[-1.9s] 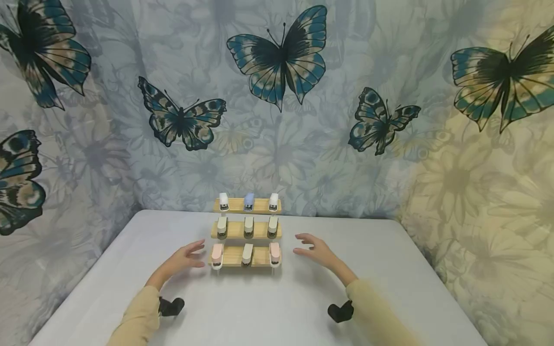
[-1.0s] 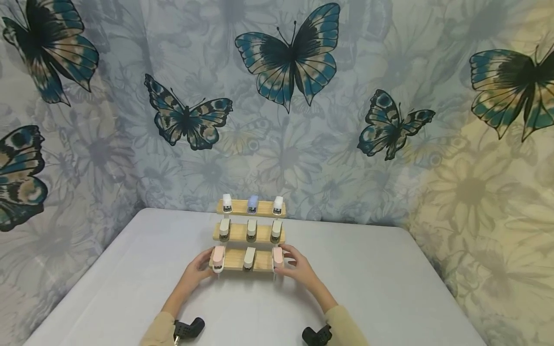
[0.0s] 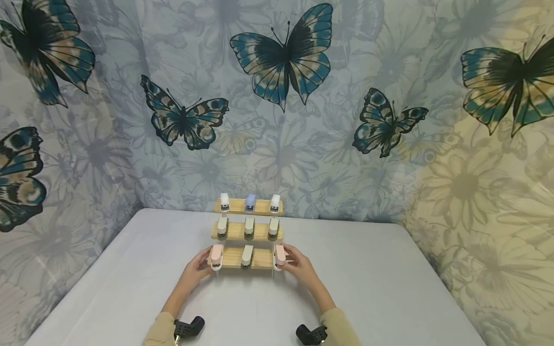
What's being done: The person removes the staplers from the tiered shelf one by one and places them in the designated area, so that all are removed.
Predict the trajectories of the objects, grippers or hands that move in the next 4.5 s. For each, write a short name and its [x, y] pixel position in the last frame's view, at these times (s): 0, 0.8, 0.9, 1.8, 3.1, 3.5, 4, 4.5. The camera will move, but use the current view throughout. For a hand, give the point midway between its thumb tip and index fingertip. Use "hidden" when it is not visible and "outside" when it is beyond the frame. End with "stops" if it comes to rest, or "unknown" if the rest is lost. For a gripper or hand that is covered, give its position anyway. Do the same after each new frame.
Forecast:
pink mini stapler: [280, 255] [298, 260] [300, 261] [304, 264] stops
right hand: [287, 255] [306, 259] [308, 260] [312, 264] unknown

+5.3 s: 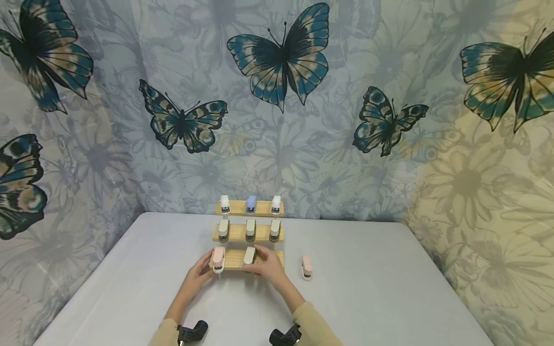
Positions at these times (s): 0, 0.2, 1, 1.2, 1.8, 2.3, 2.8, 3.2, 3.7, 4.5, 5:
pale green mini stapler: [249, 256] [251, 256] [273, 258] [279, 255] [305, 253] [322, 255] [329, 261] [329, 266] stops
right hand: [256, 256] [257, 257] [279, 256] [287, 255] [314, 251] [330, 253] [337, 259] [336, 264] [336, 265] [337, 262] [333, 254]

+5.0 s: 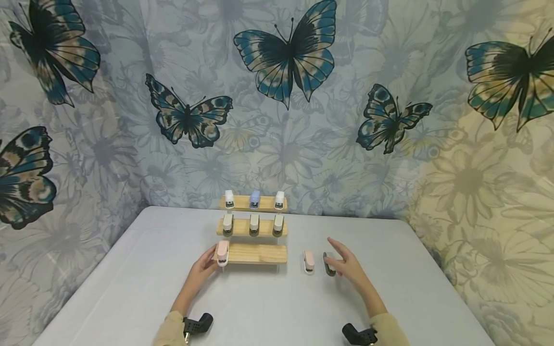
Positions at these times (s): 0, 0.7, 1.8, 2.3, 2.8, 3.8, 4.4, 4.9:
pink mini stapler: [222, 252] [222, 252] [222, 252] [222, 252] [223, 254] [230, 258] [245, 261] [256, 262]
right hand: [336, 250] [278, 266] [232, 254] [230, 251] [233, 253] [239, 258] [254, 261] [264, 262]

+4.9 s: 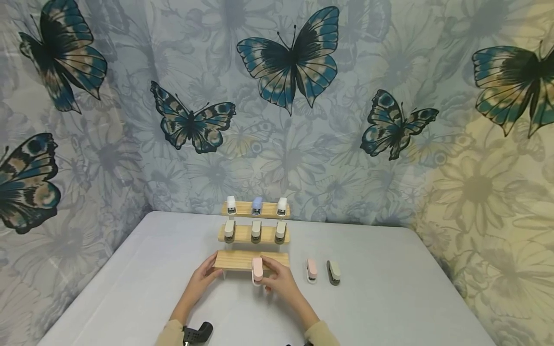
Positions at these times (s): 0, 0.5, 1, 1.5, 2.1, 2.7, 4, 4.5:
pink mini stapler: [257, 269] [267, 270] [278, 268] [292, 265] [315, 259] [336, 260] [354, 272] [355, 272]
right hand: [265, 270] [275, 269] [287, 267] [301, 264] [326, 260] [348, 260] [363, 272] [364, 272]

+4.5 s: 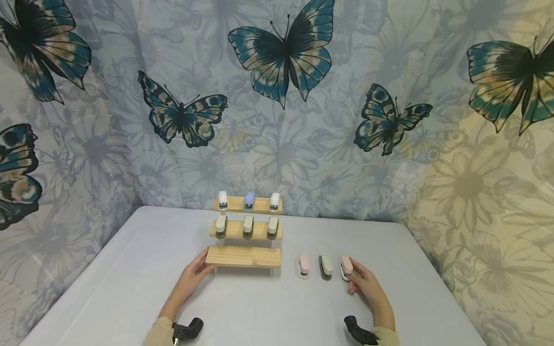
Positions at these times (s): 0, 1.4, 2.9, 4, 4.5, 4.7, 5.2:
pale green mini stapler: [273, 226] [273, 226] [273, 226] [277, 234] [284, 242] [288, 246] [295, 263]
right hand: [355, 267] [363, 255] [283, 224] [287, 234] [295, 242] [299, 245] [307, 258]

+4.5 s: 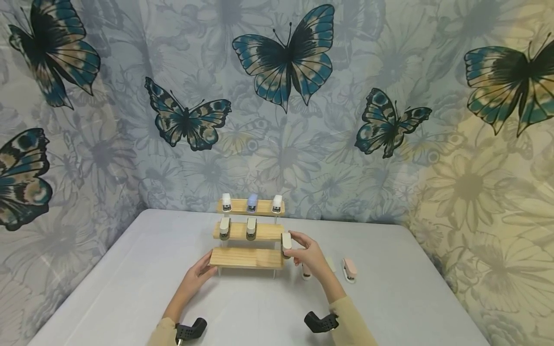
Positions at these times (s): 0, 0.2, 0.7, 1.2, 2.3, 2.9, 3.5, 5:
pale green mini stapler: [287, 243] [291, 247] [298, 263] [306, 278] [311, 300] stops
right hand: [297, 243] [301, 247] [309, 259] [315, 277] [319, 300] stops

